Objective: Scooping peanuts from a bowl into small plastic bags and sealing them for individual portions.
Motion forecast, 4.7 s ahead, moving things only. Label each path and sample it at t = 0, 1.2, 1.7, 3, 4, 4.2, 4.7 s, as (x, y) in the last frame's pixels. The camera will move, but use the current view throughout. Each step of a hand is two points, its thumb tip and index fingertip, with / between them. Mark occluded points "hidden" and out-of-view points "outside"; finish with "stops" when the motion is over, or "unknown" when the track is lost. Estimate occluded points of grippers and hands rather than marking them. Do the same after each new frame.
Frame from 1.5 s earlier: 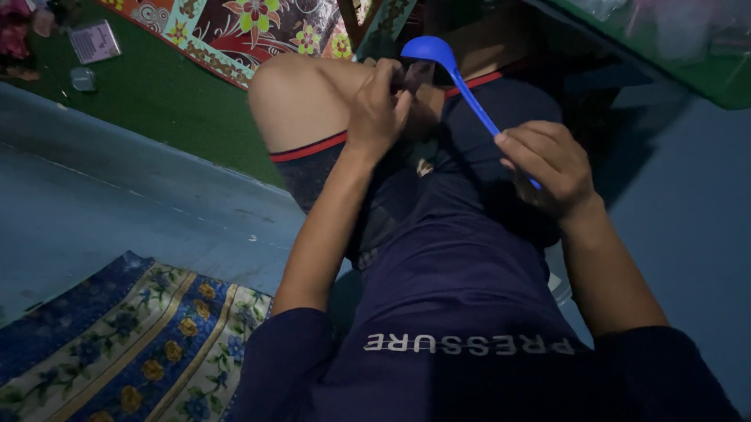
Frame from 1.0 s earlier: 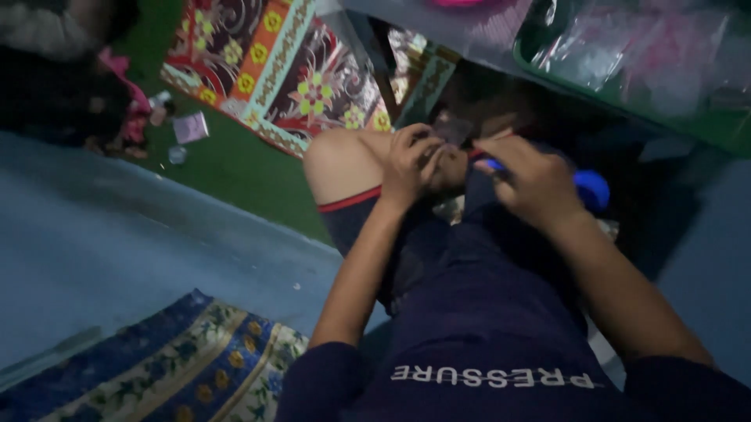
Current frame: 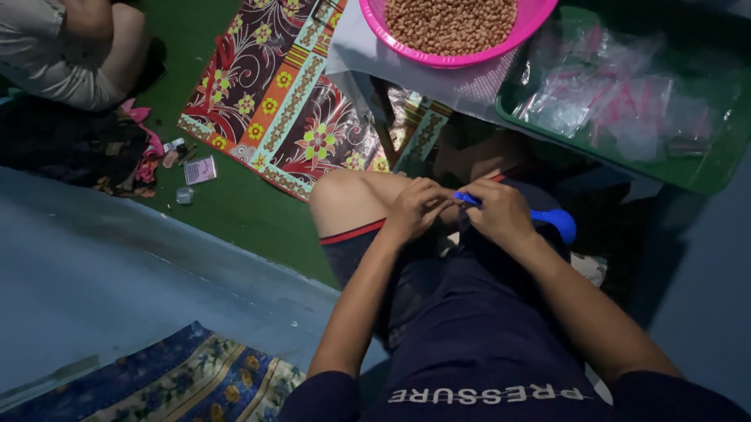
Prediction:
blue plastic ladle: (537, 216) hidden (658, 117) (681, 128) (575, 223) (571, 222) (544, 226)
small clear zip bag: hidden hidden hidden (557, 97) (464, 180) (466, 175) (451, 178)
left hand: (451, 204)/(451, 200) (446, 214)/(448, 203) (451, 210)/(451, 196) (455, 205)/(450, 181) (447, 190)/(447, 179) (444, 185)/(443, 177) (440, 181)/(435, 178)

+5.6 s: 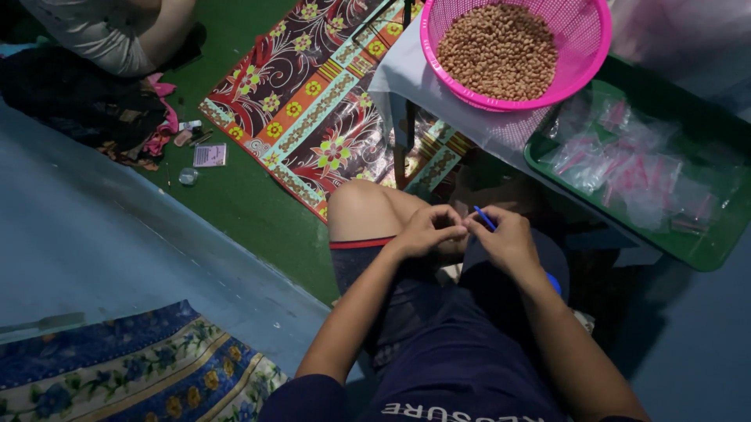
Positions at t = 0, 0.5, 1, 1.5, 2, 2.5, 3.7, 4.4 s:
blue plastic ladle: (549, 279) (540, 274) (555, 259) (578, 167) (528, 71) (512, 71) (509, 77) (515, 76)
small clear zip bag: (462, 218) (466, 227) (472, 232) (459, 216) (455, 216) stops
left hand: (464, 233)/(461, 229) (456, 236)/(457, 228) (461, 246)/(465, 234) (453, 225)/(456, 217) (446, 228)/(452, 215) (447, 229)/(457, 213) (450, 228)/(458, 214) (447, 224)/(443, 217)
right hand: (468, 226)/(471, 222) (472, 233)/(477, 231) (483, 242)/(487, 236) (668, 167)/(620, 165) (546, 95)/(549, 79) (525, 87)/(525, 74) (535, 91)/(532, 78) (538, 92)/(536, 79)

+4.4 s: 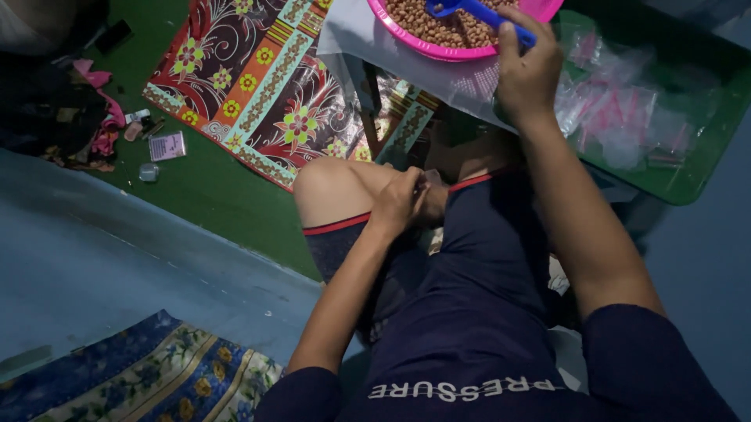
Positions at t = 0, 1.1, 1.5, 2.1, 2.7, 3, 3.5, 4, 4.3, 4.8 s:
blue plastic ladle: (479, 12) (477, 17) (510, 29) (459, 178) (487, 208) (527, 227) (525, 225) (521, 220) (521, 216) (620, 187)
small clear zip bag: (429, 181) (429, 184) (425, 173) (415, 173) (418, 173) (430, 189) (438, 200) (437, 203) (441, 204) hidden
left hand: (425, 189)/(420, 182) (426, 192)/(420, 184) (417, 181)/(413, 169) (415, 175)/(406, 165) (417, 181)/(417, 172) (431, 193)/(425, 191) (437, 204)/(436, 188) (438, 207)/(436, 202) (442, 213)/(438, 207) (427, 212)/(430, 205)
right hand: (507, 29)/(503, 12) (513, 27)/(507, 17) (561, 45)/(549, 32) (494, 212)/(487, 197) (513, 262)/(500, 226) (463, 215)/(449, 177) (455, 209)/(451, 193) (455, 213)/(449, 198) (456, 215)/(451, 200) (556, 110)/(556, 120)

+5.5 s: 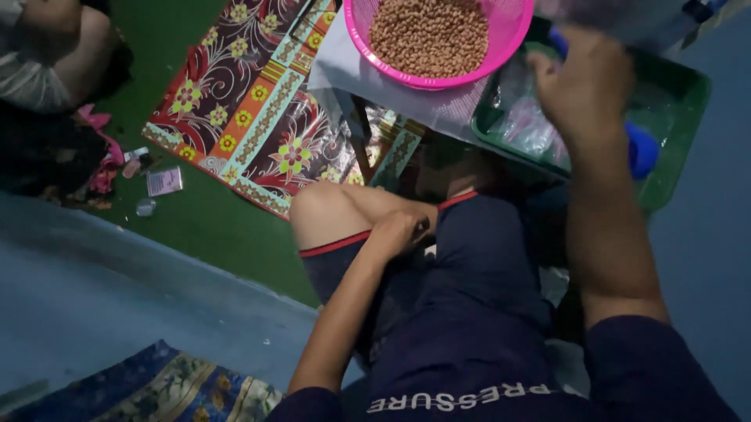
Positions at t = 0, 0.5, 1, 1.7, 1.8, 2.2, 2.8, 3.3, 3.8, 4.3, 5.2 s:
blue plastic ladle: (631, 135) (612, 165) (631, 169) (532, 246) (529, 245) (532, 244) (517, 246) (513, 248) (514, 247) (501, 244) (535, 239)
small clear zip bag: hidden hidden (547, 116) (440, 220) (438, 223) (443, 217) (433, 214) (423, 204) (431, 211) (425, 211) (441, 221)
left hand: (421, 234)/(419, 230) (415, 232)/(418, 231) (415, 233)/(418, 231) (431, 225)/(431, 209) (432, 228)/(432, 219) (428, 223)/(430, 217) (426, 219)/(423, 213) (428, 225)/(425, 218) (428, 217)/(425, 212) (424, 222)/(421, 211) (430, 227)/(432, 222)
right hand: (540, 60)/(560, 40) (526, 140)/(559, 132) (563, 113)/(574, 111) (453, 226)/(450, 220) (450, 229)/(447, 223) (458, 221)/(460, 216) (438, 226)/(445, 217) (431, 221)/(433, 211) (436, 215)/(439, 208) (429, 218)/(437, 214) (456, 220)/(456, 205)

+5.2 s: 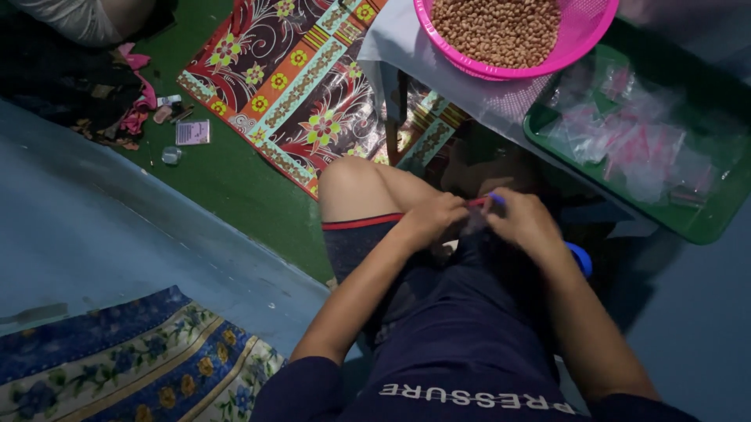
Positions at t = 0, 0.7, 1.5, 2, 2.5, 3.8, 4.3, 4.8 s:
blue plastic ladle: (570, 249) (564, 42) (518, 33) (521, 35) (558, 72) (536, 204) (575, 103) hidden
small clear zip bag: (474, 215) (456, 188) (459, 190) (458, 191) (449, 176) (450, 178) (451, 183) (453, 187)
left hand: (461, 218)/(464, 214) (450, 199)/(453, 189) (452, 200)/(453, 192) (452, 199)/(452, 191) (443, 186)/(445, 177) (446, 184)/(445, 178) (442, 190)/(444, 184) (445, 193)/(446, 188)
right hand: (489, 216)/(492, 201) (583, 67)/(580, 46) (539, 47)/(536, 34) (548, 46)/(542, 34) (605, 91)/(590, 75) (525, 253)/(512, 227) (707, 109)/(696, 83) (563, 46)/(566, 48)

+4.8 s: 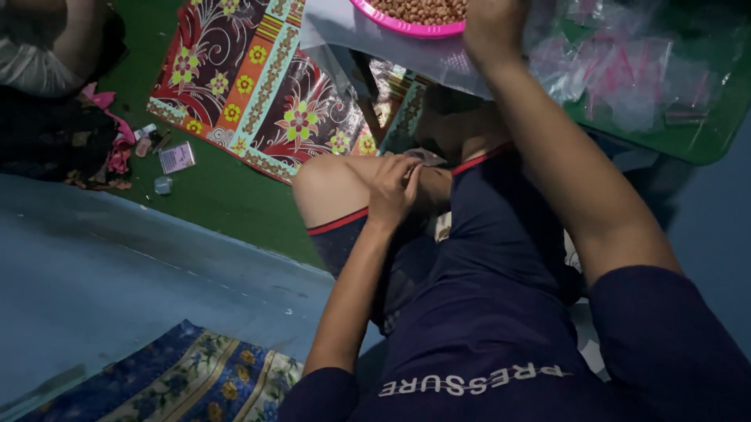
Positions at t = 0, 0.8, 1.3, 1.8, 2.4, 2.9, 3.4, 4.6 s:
blue plastic ladle: hidden hidden hidden outside (473, 159) (460, 177) (546, 213) (529, 198)
small clear zip bag: (425, 158) (430, 161) (429, 161) (428, 160) (417, 161) (415, 160) (430, 187) (443, 196)
left hand: (419, 167)/(418, 161) (423, 171)/(422, 163) (424, 172)/(423, 164) (422, 170)/(420, 162) (416, 165)/(407, 153) (412, 166)/(407, 155) (433, 174)/(420, 175) (439, 195)/(435, 190)
right hand: outside outside outside outside (523, 181)/(514, 175) (492, 231)/(484, 210) (456, 212)/(451, 187) (454, 198)/(453, 188)

